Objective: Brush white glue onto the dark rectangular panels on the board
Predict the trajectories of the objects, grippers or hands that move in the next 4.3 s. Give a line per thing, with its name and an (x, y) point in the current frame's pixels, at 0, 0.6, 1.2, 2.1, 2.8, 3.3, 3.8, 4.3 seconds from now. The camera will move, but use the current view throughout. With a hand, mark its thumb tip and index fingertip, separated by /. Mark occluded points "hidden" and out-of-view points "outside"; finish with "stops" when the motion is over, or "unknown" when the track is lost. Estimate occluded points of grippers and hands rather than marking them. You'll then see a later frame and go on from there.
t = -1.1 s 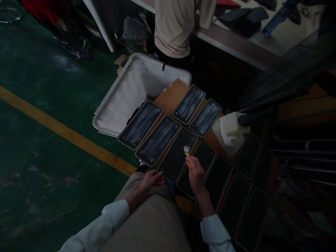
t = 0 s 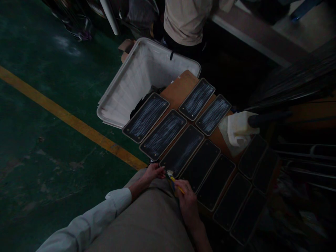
yellow-handled glue brush: (175, 181) (189, 150) (182, 159) (174, 167) (171, 165) (189, 160) (242, 164) (262, 151)
left hand: (167, 167)/(164, 169) (167, 165)/(163, 168) (167, 166)/(163, 169) (166, 167)/(163, 169) (166, 167)/(164, 169) (166, 166)/(163, 169) (166, 169)/(164, 170) (178, 187)/(173, 184)
right hand: (179, 187)/(174, 183) (188, 156)/(185, 151) (189, 157)/(187, 156) (178, 171)/(173, 167) (173, 173)/(167, 169) (190, 169)/(188, 165) (251, 169)/(247, 164) (264, 152)/(258, 148)

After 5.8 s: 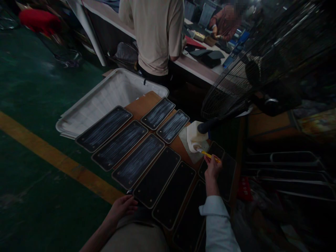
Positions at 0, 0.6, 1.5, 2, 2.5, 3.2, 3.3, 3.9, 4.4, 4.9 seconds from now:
yellow-handled glue brush: (206, 154) (207, 156) (199, 157) (200, 164) (180, 165) (150, 214) (149, 215) (172, 162) (144, 210) (167, 160)
right hand: (213, 153)/(214, 156) (215, 156)/(216, 160) (199, 165)/(195, 161) (199, 167)/(197, 163) (181, 170)/(179, 166) (154, 225)/(148, 219) (155, 224)/(150, 218) (173, 168)/(171, 164) (149, 215)/(143, 211) (167, 166)/(165, 162)

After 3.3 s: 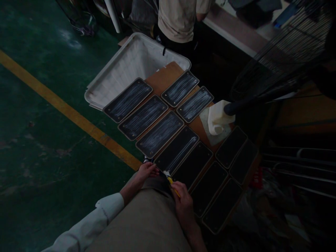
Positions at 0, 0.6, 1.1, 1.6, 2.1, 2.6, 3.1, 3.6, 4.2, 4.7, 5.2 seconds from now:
yellow-handled glue brush: (171, 181) (195, 141) (167, 177) (189, 138) (176, 156) (164, 164) (168, 176) (221, 169) (194, 199) (217, 163) (187, 197)
left hand: (159, 163)/(156, 167) (158, 163)/(156, 167) (157, 164)/(156, 167) (157, 164)/(156, 167) (157, 164)/(156, 167) (157, 165)/(155, 167) (158, 164)/(155, 167) (171, 185)/(168, 185) (176, 183)/(173, 185) stops
right hand: (176, 188)/(172, 183) (196, 146)/(193, 142) (171, 181)/(166, 177) (189, 143)/(187, 140) (179, 163)/(176, 159) (167, 170)/(162, 166) (173, 180)/(169, 176) (222, 175)/(220, 169) (196, 208)/(191, 202) (218, 167)/(215, 162) (190, 208)/(185, 202)

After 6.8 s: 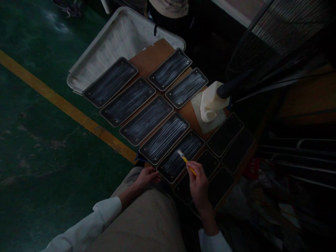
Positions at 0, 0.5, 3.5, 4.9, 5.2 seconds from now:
yellow-handled glue brush: (186, 162) (186, 150) (219, 186) (196, 210) (217, 186)
left hand: (162, 172)/(158, 173) (161, 172)/(157, 172) (182, 193)/(176, 196) stops
right hand: (189, 170)/(186, 164) (188, 157)/(186, 153) (220, 194)/(216, 188) (200, 217)/(196, 213) (220, 193)/(217, 187)

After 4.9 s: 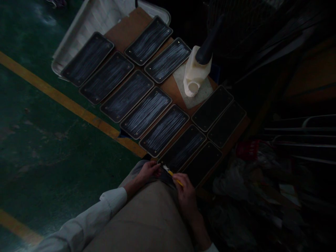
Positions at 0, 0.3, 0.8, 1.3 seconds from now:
yellow-handled glue brush: (173, 175) (193, 152) (176, 161) (188, 149)
right hand: (176, 180)/(172, 177) (196, 157)/(194, 153) (178, 169)/(172, 164) (195, 149)/(193, 148)

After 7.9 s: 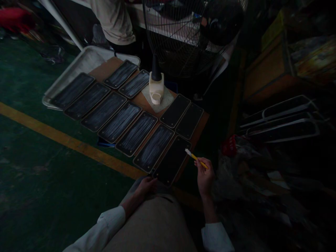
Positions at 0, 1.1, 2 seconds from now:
yellow-handled glue brush: (195, 158) (186, 157) (171, 187)
right hand: (198, 161)/(198, 160) (188, 159)/(187, 157) (174, 191)/(171, 189)

